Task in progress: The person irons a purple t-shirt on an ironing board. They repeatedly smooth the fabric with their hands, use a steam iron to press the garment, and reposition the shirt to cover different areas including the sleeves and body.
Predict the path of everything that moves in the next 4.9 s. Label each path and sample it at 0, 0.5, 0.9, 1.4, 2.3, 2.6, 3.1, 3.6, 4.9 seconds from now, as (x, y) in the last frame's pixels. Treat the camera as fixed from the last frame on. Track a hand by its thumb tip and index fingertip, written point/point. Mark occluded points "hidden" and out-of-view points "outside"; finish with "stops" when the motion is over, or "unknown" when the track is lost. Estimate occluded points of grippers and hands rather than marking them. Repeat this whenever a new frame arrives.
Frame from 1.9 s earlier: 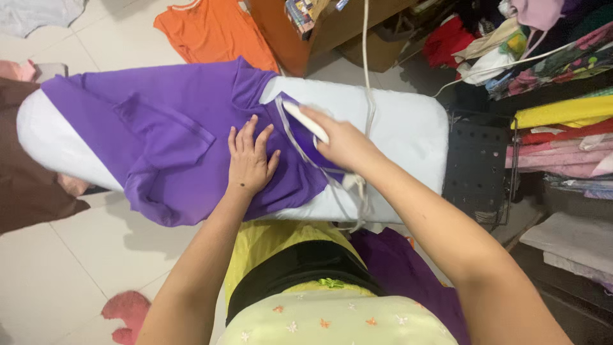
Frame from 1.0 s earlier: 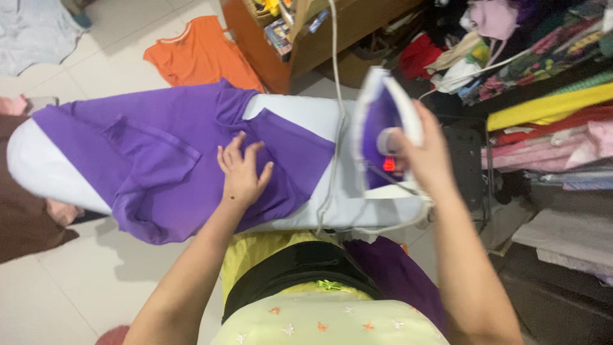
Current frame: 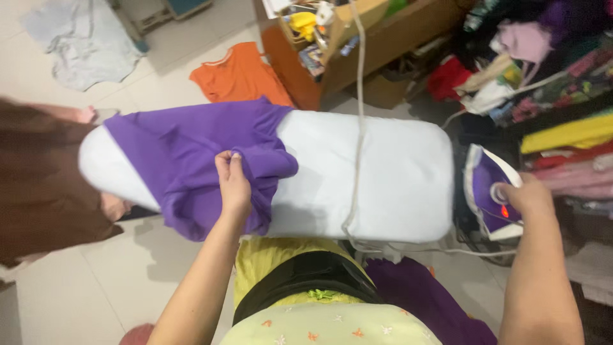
purple t-shirt: (206, 168) (197, 171) (224, 169) (138, 192) (217, 199) (236, 169) (239, 166) (233, 172) (240, 164)
left hand: (238, 157)/(239, 156) (228, 180)/(236, 173) (175, 176)/(164, 145) (123, 275)/(117, 268) (69, 151)/(75, 129) (142, 144)/(116, 127) (123, 159)/(123, 166) (109, 181)/(116, 187) (157, 192)/(142, 162)
right hand: (500, 185)/(519, 173) (286, 196)/(260, 158) (304, 193)/(292, 181) (221, 201)/(210, 191) (384, 122)/(376, 123) (345, 127)/(357, 119) (370, 167)/(378, 165) (345, 214)/(350, 208) (371, 182)/(382, 185)

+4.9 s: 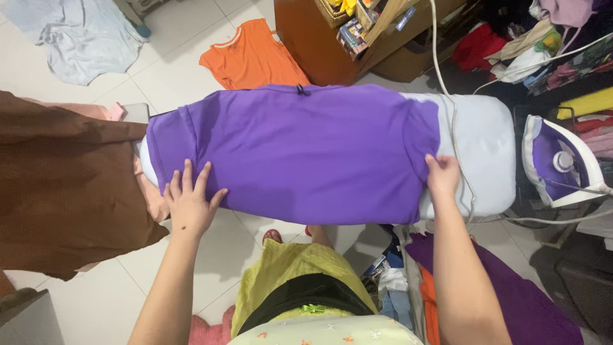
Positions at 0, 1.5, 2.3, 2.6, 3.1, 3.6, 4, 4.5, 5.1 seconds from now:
purple t-shirt: (302, 155) (308, 138) (313, 136) (317, 134) (332, 148) (331, 151) (338, 142) (337, 142) (333, 145)
purple and white steam iron: (561, 163) (561, 163) (536, 165) (568, 158) (407, 181) (405, 148) (413, 143) (409, 150) (413, 150)
left hand: (226, 192)/(207, 165) (305, 134)/(310, 108) (390, 157)/(404, 136) (389, 156)/(411, 134) (341, 104)/(334, 93) (345, 105)/(334, 96) (353, 103)/(352, 84) (360, 90)/(351, 88) (358, 94)/(347, 93)
right hand: (426, 156)/(437, 159) (336, 133)/(357, 101) (548, 169)/(567, 159) (566, 178)/(587, 170) (400, 194)/(401, 161) (399, 148)/(423, 127) (407, 137)/(435, 117) (402, 149)/(432, 132) (404, 149)/(428, 127)

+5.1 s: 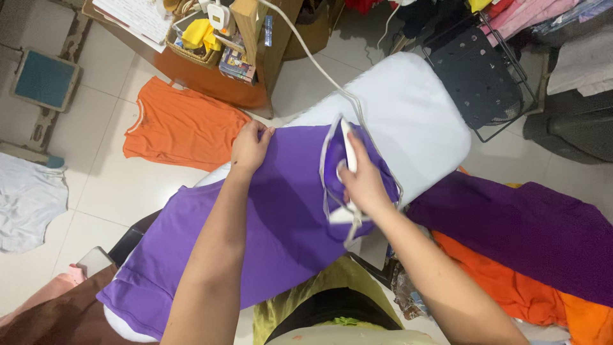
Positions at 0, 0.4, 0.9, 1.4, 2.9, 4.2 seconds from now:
purple t-shirt: (266, 220) (266, 217) (267, 226) (264, 233) (238, 241) (244, 238)
purple and white steam iron: (345, 172) (339, 190) (308, 151) (299, 181) (269, 216) (120, 321)
left hand: (272, 129)/(263, 133) (274, 127)/(265, 130) (265, 128)/(263, 135) (240, 119)/(244, 115) (138, 234)/(128, 239) (136, 266)/(129, 278)
right hand: (339, 170)/(350, 133) (332, 194)/(328, 153) (300, 156)/(291, 117) (299, 187)/(284, 151) (297, 206)/(274, 187) (181, 281)/(152, 267)

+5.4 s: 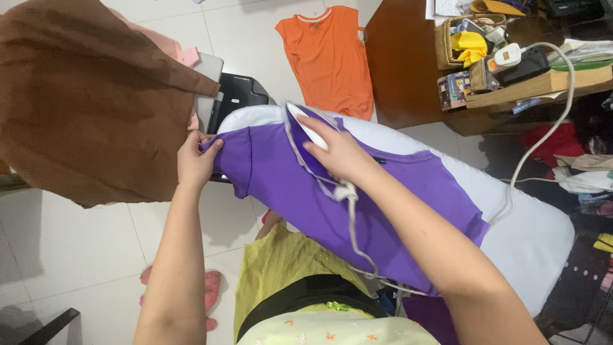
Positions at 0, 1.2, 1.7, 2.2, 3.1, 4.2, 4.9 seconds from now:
purple t-shirt: (350, 206) (354, 189) (372, 189) (367, 199) (355, 197) (359, 208) (358, 195)
purple and white steam iron: (318, 146) (339, 206) (377, 224) (452, 227) (602, 322) (591, 302) (600, 302)
left hand: (220, 141)/(207, 148) (222, 137)/(210, 133) (341, 160)/(337, 126) (342, 162)/(334, 126) (332, 159)/(327, 120) (303, 160)/(306, 137) (278, 106)/(272, 102)
right hand: (307, 149)/(300, 118) (326, 212)/(321, 180) (368, 229)/(366, 199) (449, 222)/(465, 197) (595, 325)/outside (602, 306)/outside (470, 194)/(480, 190)

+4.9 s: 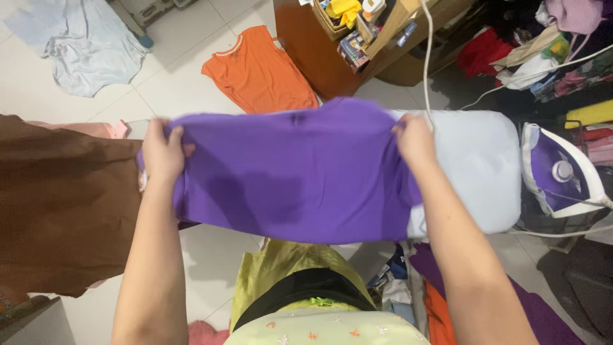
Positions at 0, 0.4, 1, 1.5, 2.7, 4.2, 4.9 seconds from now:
purple t-shirt: (292, 172) (303, 161) (299, 168) (307, 178) (308, 172) stops
purple and white steam iron: (561, 172) (561, 172) (561, 172) (561, 172) (561, 172) (543, 160) (494, 177)
left hand: (180, 127)/(173, 125) (197, 97)/(175, 70) (164, 163)/(158, 159) (192, 175)/(188, 179) (203, 154)/(182, 150) (383, 169)/(392, 160) (245, 202)/(220, 180)
right hand: (395, 127)/(402, 121) (409, 89)/(419, 68) (441, 155)/(445, 155) (427, 164)/(416, 161) (414, 135)/(429, 122) (559, 159)/(582, 143) (504, 195)/(515, 155)

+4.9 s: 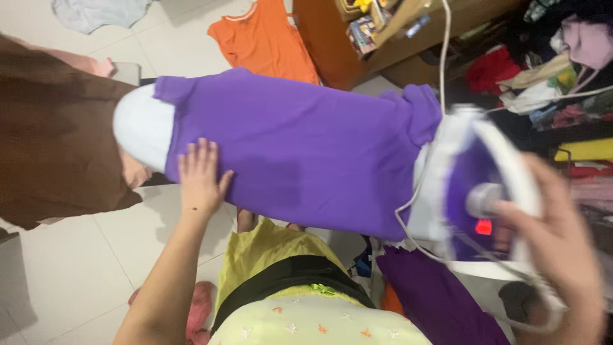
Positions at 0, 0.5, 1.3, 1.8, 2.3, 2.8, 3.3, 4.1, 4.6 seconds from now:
purple t-shirt: (302, 153) (296, 139) (295, 134) (302, 144) (294, 137) (290, 141) (289, 144) (297, 134) (304, 137)
purple and white steam iron: (488, 192) (271, 172) (215, 155) (239, 113) (250, 161) (338, 126) (318, 162) (331, 183) (391, 215)
left hand: (231, 170)/(210, 141) (187, 99)/(178, 104) (180, 93)/(169, 88) (174, 88)/(169, 89) (167, 82)/(159, 73) (255, 135)/(240, 102) (256, 135)/(241, 101) (183, 125)/(171, 123) (276, 102)/(274, 90)
right hand: (497, 209)/(516, 172) (261, 175)/(255, 143) (195, 165)/(170, 136) (231, 113)/(217, 83) (239, 168)/(222, 139) (327, 119)/(328, 82) (311, 156)/(321, 122) (334, 191)/(339, 151) (385, 219)/(398, 186)

